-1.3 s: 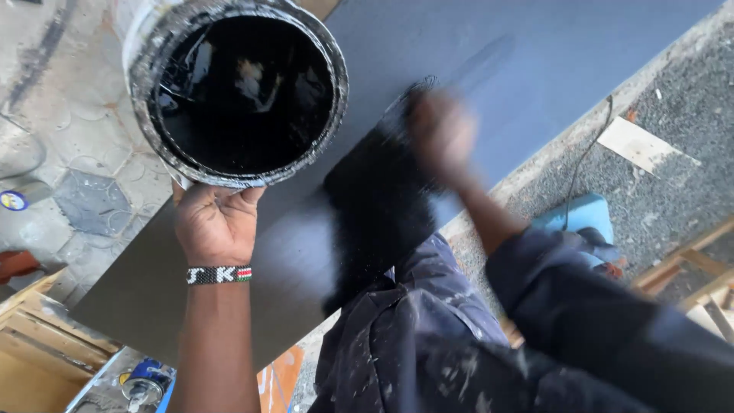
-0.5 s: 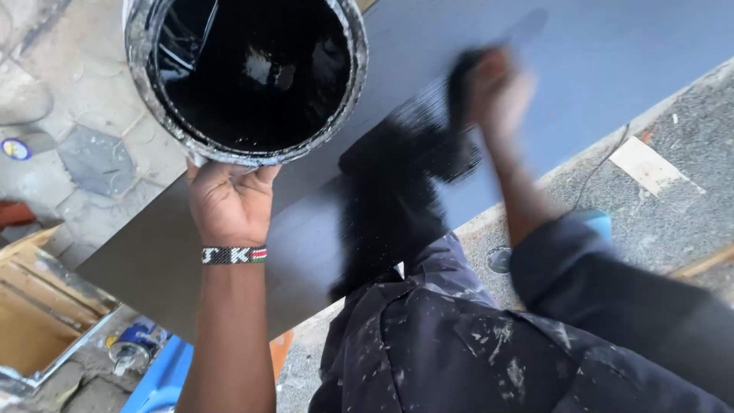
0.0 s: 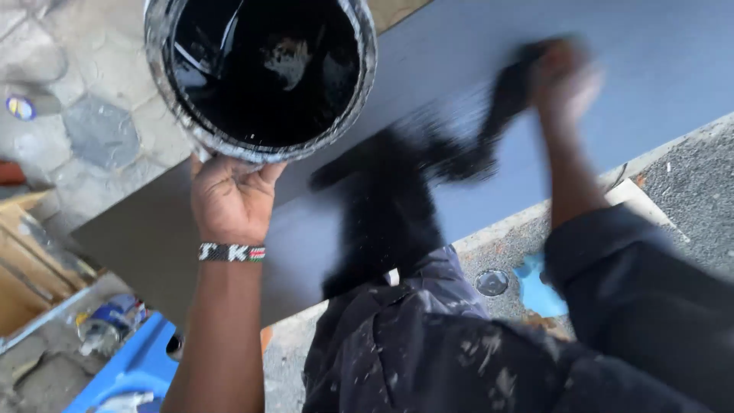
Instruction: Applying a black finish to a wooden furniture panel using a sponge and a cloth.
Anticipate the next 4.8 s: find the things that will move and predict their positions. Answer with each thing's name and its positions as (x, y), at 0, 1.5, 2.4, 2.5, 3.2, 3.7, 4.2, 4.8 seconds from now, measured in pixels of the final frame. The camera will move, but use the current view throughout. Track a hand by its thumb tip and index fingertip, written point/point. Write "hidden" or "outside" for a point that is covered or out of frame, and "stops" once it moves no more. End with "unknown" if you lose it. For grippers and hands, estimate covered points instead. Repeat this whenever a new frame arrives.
white paint bucket: (260, 60) (251, 277) (274, 280) (275, 278) (251, 249) (151, 114) (156, 91) (173, 95)
black-soaked sponge pad: (548, 55) hidden (327, 285) (316, 291) (300, 316) (352, 146) (360, 119) (401, 116)
left hand: (245, 166)/(210, 122) (223, 346)/(197, 286) (235, 346)/(214, 280) (237, 347)/(218, 280) (221, 318)/(201, 259) (158, 219)/(116, 170) (156, 200)/(112, 154) (153, 182)/(118, 139)
right hand: (537, 65)/(533, 70) (318, 221)/(327, 202) (346, 283)/(340, 269) (334, 294)/(326, 273) (299, 299)/(284, 288) (362, 152)/(363, 141) (355, 132)/(354, 133) (397, 125)/(395, 123)

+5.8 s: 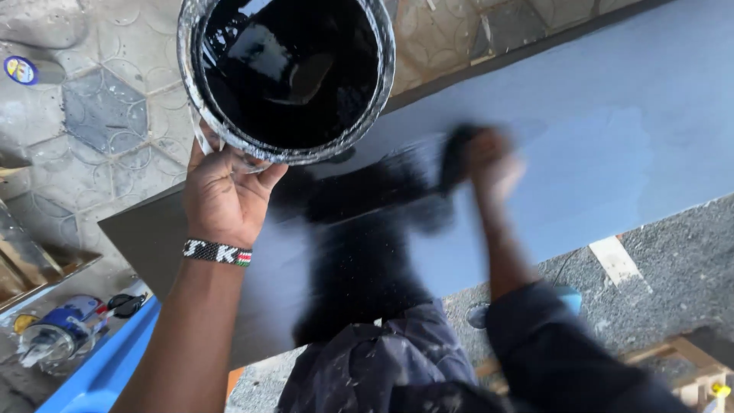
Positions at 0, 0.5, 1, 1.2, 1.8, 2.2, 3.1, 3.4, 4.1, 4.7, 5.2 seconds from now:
white paint bucket: (287, 67) (270, 70) (265, 64) (250, 80) (241, 82) (231, 99) (207, 215) (282, 249) (435, 365) (426, 376) (465, 403)
black-soaked sponge pad: (473, 142) (391, 156) (328, 174) (509, 93) (537, 67) (504, 99) (418, 180) (433, 298) (427, 350) (421, 394) outside
left hand: (248, 156)/(220, 136) (236, 163)/(207, 141) (231, 167)/(207, 148) (224, 168)/(194, 138) (237, 181)/(209, 157) (213, 193)/(183, 170) (178, 312)/(146, 277) (247, 331)/(231, 278) outside/(347, 341) outside/(349, 352) outside/(390, 364)
right hand: (475, 146)/(461, 148) (397, 161)/(395, 162) (334, 173)/(338, 170) (500, 105)/(494, 95) (529, 77)/(525, 68) (341, 136)/(340, 137) (428, 185)/(435, 177) (439, 301)/(450, 292) (410, 314)/(408, 294) (436, 406)/(433, 373) outside/(469, 391)

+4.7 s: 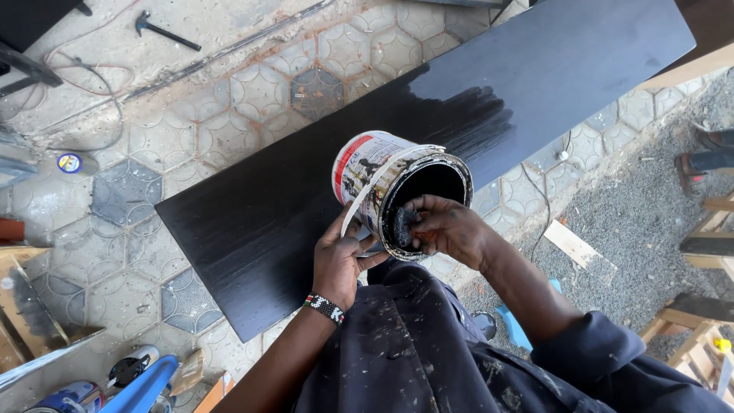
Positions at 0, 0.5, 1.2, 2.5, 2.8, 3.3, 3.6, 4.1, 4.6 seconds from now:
white paint bucket: (401, 192) (429, 197) (535, 166) (522, 85) (516, 84) (511, 83) (513, 70) (500, 58) (509, 55)
black-soaked sponge pad: (407, 226) (445, 238) (542, 186) (523, 142) (523, 145) (596, 112) (472, 184) (460, 177) (449, 176)
left hand: (361, 248)/(352, 202) (386, 248)/(379, 200) (508, 214)/(486, 182) (514, 134)/(494, 106) (506, 129)/(489, 101) (501, 125)/(491, 93) (507, 109)/(491, 79) (498, 102)/(479, 74) (505, 97)/(485, 68)
right hand: (418, 228)/(410, 208) (451, 225)/(438, 218) (546, 173)/(545, 175) (525, 145)/(526, 138) (519, 152)/(518, 151) (593, 120)/(589, 116) (480, 185)/(476, 176) (470, 181)/(465, 181) (461, 176)/(457, 179)

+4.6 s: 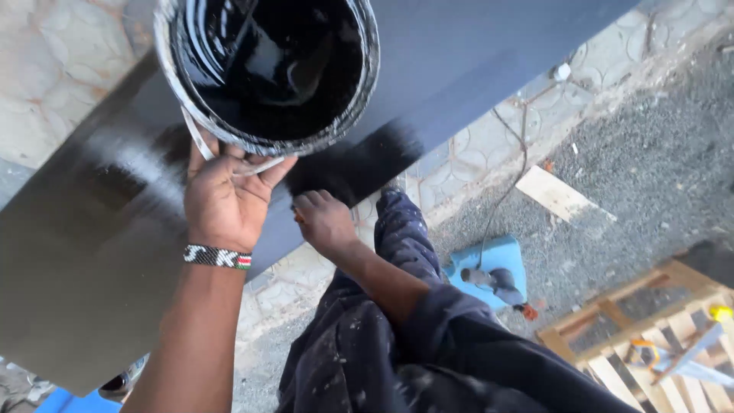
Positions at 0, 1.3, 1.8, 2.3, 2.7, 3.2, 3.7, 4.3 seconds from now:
white paint bucket: (267, 61) (212, 118) (238, 183) (234, 190) (254, 185) (271, 95) (199, 41) (216, 45)
black-soaked sponge pad: (300, 204) (327, 217) (313, 217) (295, 218) (323, 224) (362, 141) (365, 105) (502, 36)
left hand: (253, 171)/(216, 107) (198, 225)/(156, 168) (202, 282)/(177, 203) (206, 283)/(178, 205) (224, 272)/(196, 194) (239, 202)/(212, 138) (191, 158)/(141, 99) (189, 149)/(150, 98)
right hand: (321, 200)/(315, 205) (324, 234)/(322, 214) (311, 146)/(311, 129) (304, 211)/(299, 189) (323, 206)/(312, 193) (367, 122)/(339, 116) (378, 101)/(376, 87) (501, 35)/(502, 34)

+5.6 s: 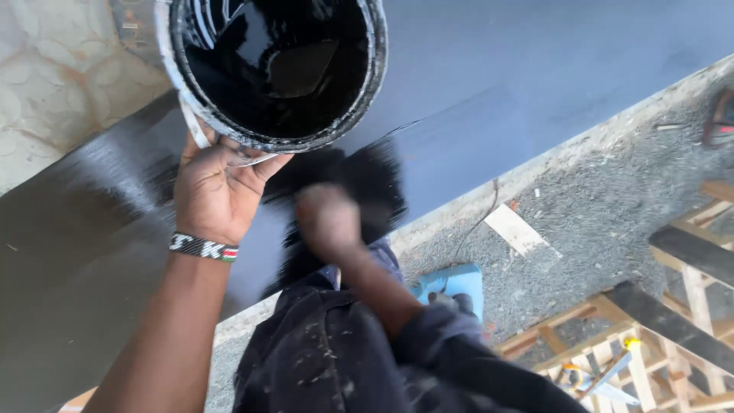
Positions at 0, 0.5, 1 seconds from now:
white paint bucket: (272, 57) (265, 40) (243, 35)
black-soaked sponge pad: (304, 204) (342, 166) (416, 110)
left hand: (245, 157)/(209, 97) (242, 146)/(206, 86) (233, 145)/(201, 104)
right hand: (322, 190)/(319, 186) (355, 164)/(354, 163) (416, 116)/(412, 118)

